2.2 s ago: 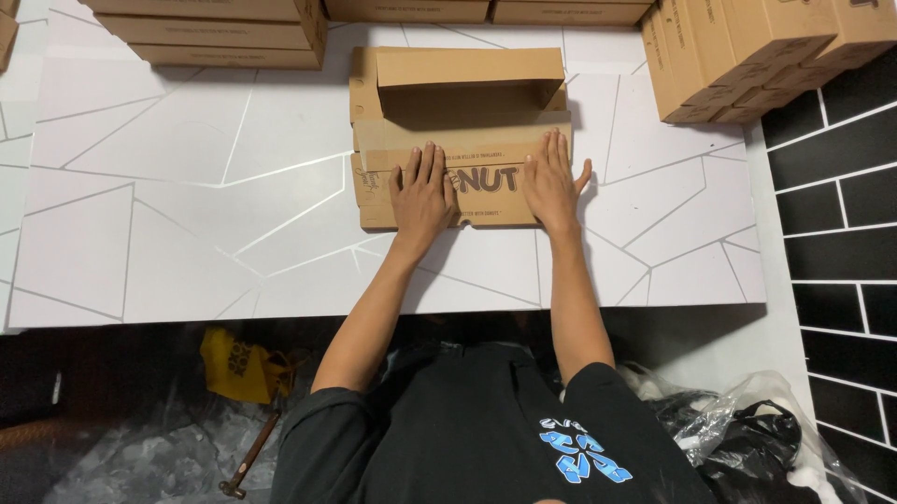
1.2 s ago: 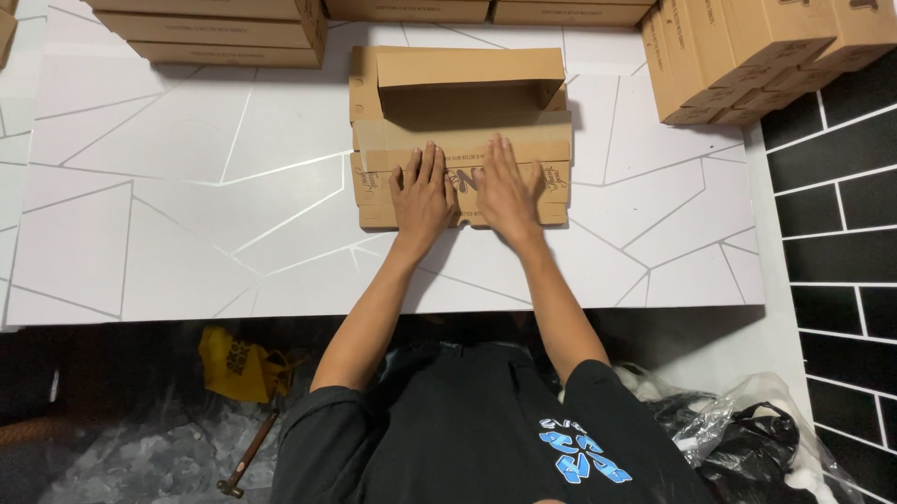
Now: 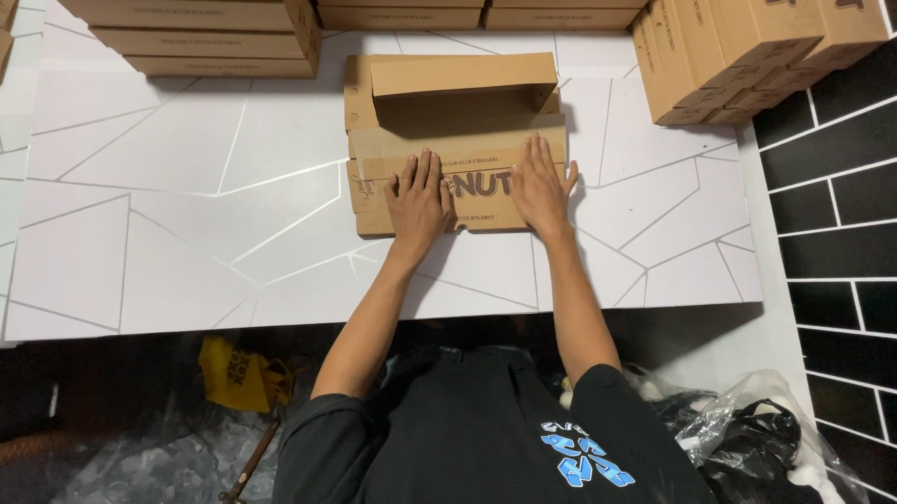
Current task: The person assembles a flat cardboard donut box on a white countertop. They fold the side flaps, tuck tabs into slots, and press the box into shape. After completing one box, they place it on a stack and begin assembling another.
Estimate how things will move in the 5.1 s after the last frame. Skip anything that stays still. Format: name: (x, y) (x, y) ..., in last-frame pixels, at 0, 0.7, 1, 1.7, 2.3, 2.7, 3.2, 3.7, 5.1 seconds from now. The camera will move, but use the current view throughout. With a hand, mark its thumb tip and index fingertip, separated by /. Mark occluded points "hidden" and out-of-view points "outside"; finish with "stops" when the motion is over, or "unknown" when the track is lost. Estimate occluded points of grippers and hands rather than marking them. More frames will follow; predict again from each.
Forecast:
right hand: (514, 166)/(526, 141) (487, 174)/(491, 149) (519, 168)/(532, 144) (532, 163)/(543, 141) (468, 173)/(476, 151) (498, 163)/(511, 143) (501, 157)/(512, 141) (452, 174)/(462, 150) (518, 156)/(538, 139)

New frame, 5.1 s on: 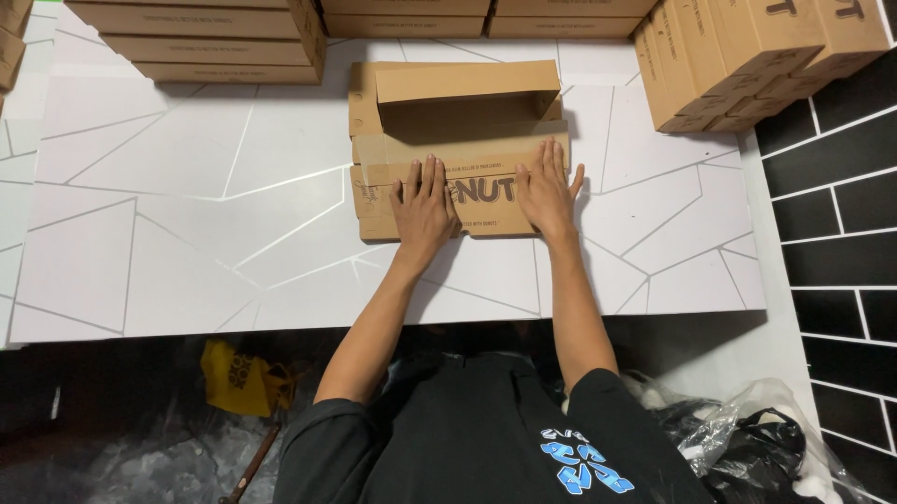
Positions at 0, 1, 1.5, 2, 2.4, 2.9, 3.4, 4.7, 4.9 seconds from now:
left hand: (445, 189)/(440, 161) (445, 190)/(440, 161) (444, 187)/(439, 159) (445, 189)/(440, 160) (443, 187)/(440, 159) (445, 187)/(441, 160) (438, 188)/(434, 157) (365, 179)/(364, 163) (366, 169)/(355, 161)
right hand: (520, 162)/(540, 145) (497, 165)/(513, 146) (489, 169)/(499, 148) (465, 174)/(477, 152) (490, 175)/(498, 151) (475, 172)/(486, 149) (523, 168)/(532, 147) (568, 169)/(560, 161) (559, 163)/(558, 155)

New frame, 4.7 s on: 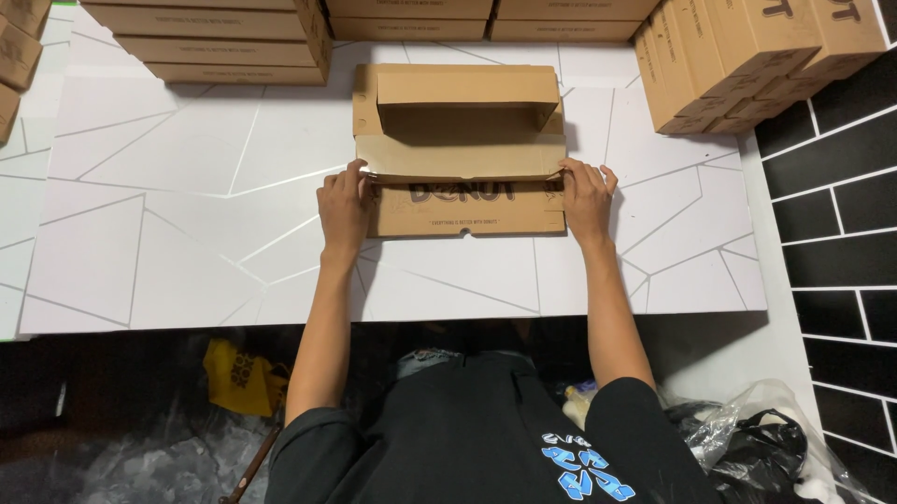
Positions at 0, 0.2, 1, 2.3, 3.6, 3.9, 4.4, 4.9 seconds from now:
left hand: (366, 182)/(365, 166) (366, 172)/(356, 165) (382, 142)/(368, 144) (378, 151)/(379, 153) (373, 171)/(367, 155) (380, 168)/(372, 148) (382, 171)/(375, 149) (387, 166)/(378, 153)
right hand: (567, 173)/(559, 165) (558, 167)/(557, 159) (541, 163)/(542, 169) (559, 161)/(563, 159) (393, 179)/(385, 157) (394, 177)/(386, 153) (394, 179)/(385, 149) (394, 181)/(389, 155)

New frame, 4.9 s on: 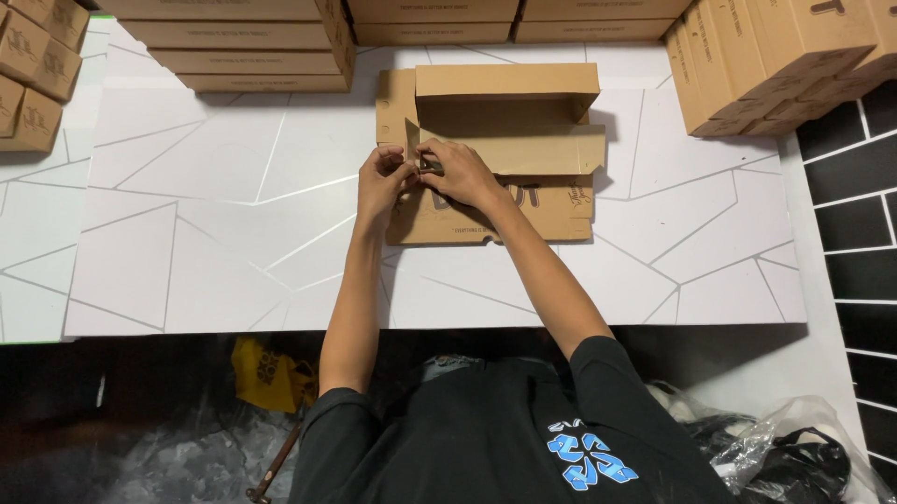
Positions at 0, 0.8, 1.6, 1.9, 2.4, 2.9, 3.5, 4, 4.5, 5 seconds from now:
brown cardboard donut box: (502, 122) (505, 120) (492, 119) (485, 118) (479, 116) (478, 114) (478, 111) stops
left hand: (412, 164)/(403, 151) (423, 169)/(409, 149) (442, 150)/(428, 125) (560, 184)/(572, 147) (548, 177)/(563, 153) (552, 177)/(559, 153) (551, 177)/(560, 154) (554, 178)/(563, 153) (555, 176)/(553, 154) (552, 177)/(548, 161)
right hand: (419, 179)/(414, 152) (438, 178)/(435, 149) (580, 171)/(591, 165) (577, 174)/(587, 166) (575, 176)/(589, 168) (574, 167)/(583, 161) (571, 163)/(582, 147) (572, 162)/(580, 147) (567, 160)/(568, 154) (557, 165)/(560, 157)

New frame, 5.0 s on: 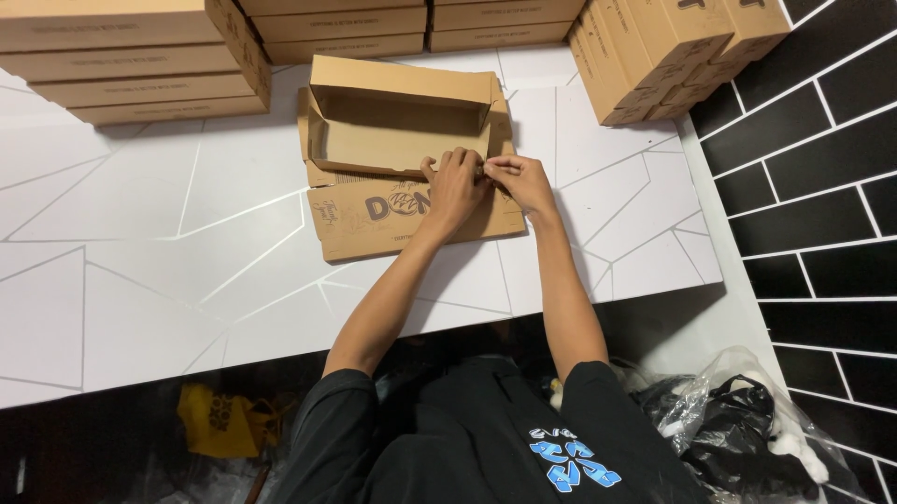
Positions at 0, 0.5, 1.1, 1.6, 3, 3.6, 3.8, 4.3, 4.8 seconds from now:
brown cardboard donut box: (401, 119) (467, 131) (457, 119) (442, 140) (442, 163) stops
left hand: (483, 181)/(477, 166) (428, 206)/(437, 200) (364, 130)/(341, 114) (359, 143)/(344, 129) (350, 191)/(360, 147) (353, 190)/(358, 147) (354, 191)/(359, 148) (339, 190)/(354, 154) (357, 189)/(352, 156)
right hand: (483, 169)/(486, 161) (565, 127)/(561, 124) (540, 116)/(535, 114) (522, 151)/(527, 116) (528, 183)/(520, 135) (538, 191)/(519, 138) (538, 192)/(517, 142) (528, 181)/(511, 155) (514, 171)/(515, 154)

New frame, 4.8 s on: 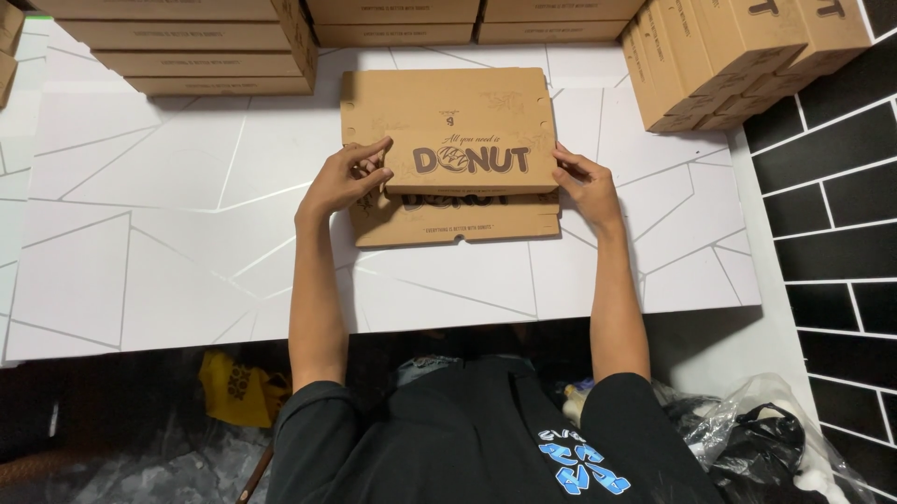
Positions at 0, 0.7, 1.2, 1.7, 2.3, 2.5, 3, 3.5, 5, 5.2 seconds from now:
brown cardboard donut box: (471, 161) (489, 122) (497, 130) (495, 127) (480, 124) (479, 124) (454, 119) (342, 6) hidden hidden
left hand: (388, 175)/(385, 141) (413, 144)/(404, 119) (445, 163)/(425, 114) (450, 161)/(432, 105) (414, 144)/(418, 119) (408, 139)/(415, 118) (347, 121)/(374, 110) (273, 111)/(302, 127) (279, 112)/(305, 137) (279, 112)/(305, 136)
right hand: (549, 169)/(552, 152) (571, 136)/(568, 134) (574, 136)/(569, 132) (575, 134)/(570, 130) (565, 134)/(564, 131) (561, 133)/(561, 130) (535, 145)/(538, 138) (456, 33)/(461, 33) unknown

